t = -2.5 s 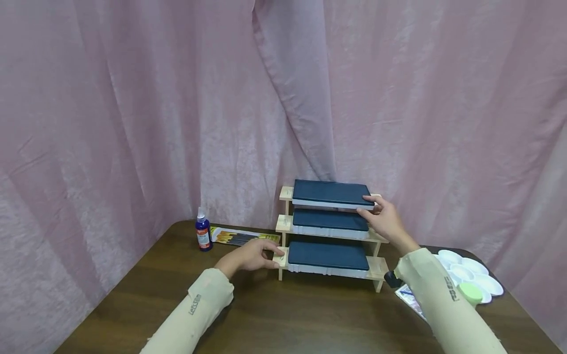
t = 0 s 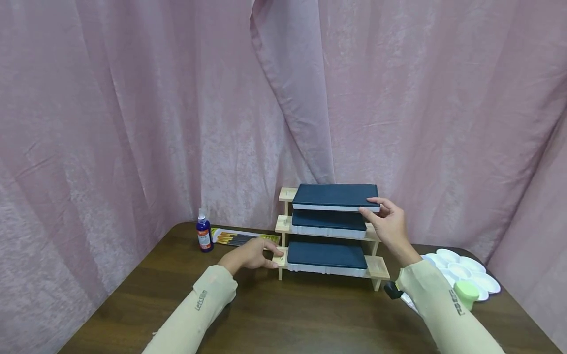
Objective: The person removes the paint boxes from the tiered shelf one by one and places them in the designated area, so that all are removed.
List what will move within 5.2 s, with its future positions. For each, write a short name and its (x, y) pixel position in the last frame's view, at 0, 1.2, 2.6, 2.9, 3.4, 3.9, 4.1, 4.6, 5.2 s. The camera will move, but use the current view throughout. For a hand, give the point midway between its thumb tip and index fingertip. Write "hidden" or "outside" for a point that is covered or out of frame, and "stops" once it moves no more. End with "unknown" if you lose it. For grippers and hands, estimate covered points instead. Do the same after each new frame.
dark blue paint box: (337, 197) (340, 202) (335, 229) (335, 236) (337, 247) (337, 258) (335, 264) (330, 278) (322, 290)
right hand: (360, 203) (366, 209) (366, 233) (367, 240) (369, 250) (371, 259) (369, 264) (363, 275) (350, 285)

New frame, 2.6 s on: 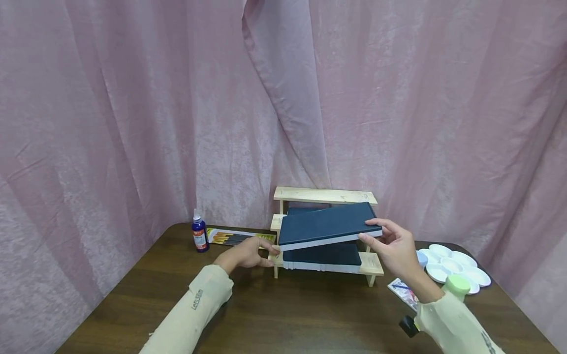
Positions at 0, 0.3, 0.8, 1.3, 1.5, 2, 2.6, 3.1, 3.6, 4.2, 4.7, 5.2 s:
dark blue paint box: (329, 226) (329, 233) (331, 244) (331, 254) (329, 261) (324, 275) (317, 286) (314, 290) (309, 293) (303, 298) (302, 302) (301, 305)
right hand: (359, 229) (360, 237) (362, 246) (364, 255) (362, 260) (357, 271) (344, 281) (339, 285) (334, 291) (334, 292) (333, 292) (332, 298)

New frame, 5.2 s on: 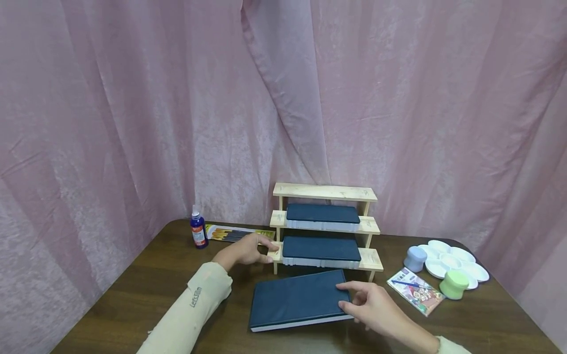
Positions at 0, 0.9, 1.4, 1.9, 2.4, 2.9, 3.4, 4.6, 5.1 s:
right hand: (332, 294) (329, 303) (327, 303) (325, 301) (326, 302) (327, 303) (333, 291) (348, 244) (353, 233)

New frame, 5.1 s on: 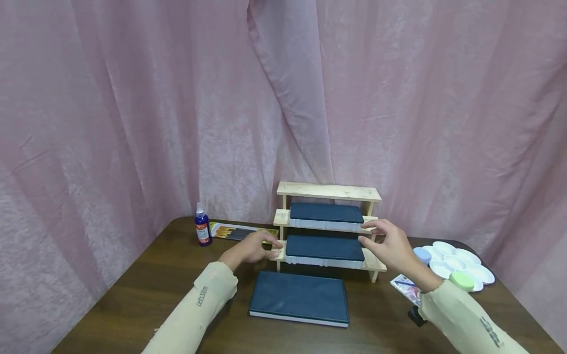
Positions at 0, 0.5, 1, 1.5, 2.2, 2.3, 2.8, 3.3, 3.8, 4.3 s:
right hand: (357, 233) (354, 224) (349, 219) (347, 217) (344, 216) (343, 217) (342, 218) (344, 220) (345, 220) (349, 223)

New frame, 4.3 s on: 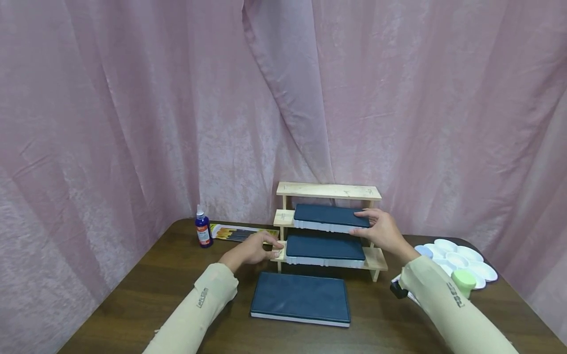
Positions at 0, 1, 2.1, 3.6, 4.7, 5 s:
dark blue paint box: (331, 218) (340, 221) (350, 234) (342, 263) (332, 290) (328, 301)
right hand: (349, 222) (359, 226) (372, 235) (368, 263) (359, 284) (354, 293)

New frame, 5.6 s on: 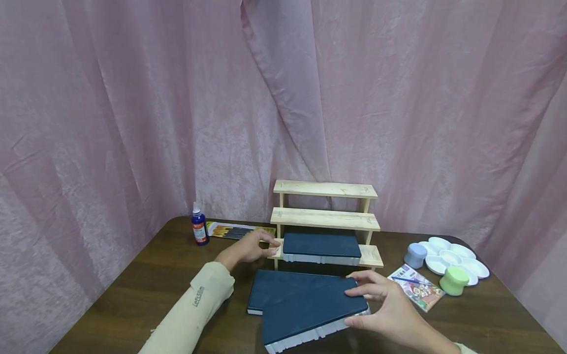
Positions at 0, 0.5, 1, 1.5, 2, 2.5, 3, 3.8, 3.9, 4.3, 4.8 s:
dark blue paint box: (315, 315) (307, 322) (304, 328) (304, 335) (303, 340) (302, 340) (300, 339) stops
right hand: (342, 304) (334, 311) (331, 318) (334, 329) (337, 334) (336, 333) (334, 335) stops

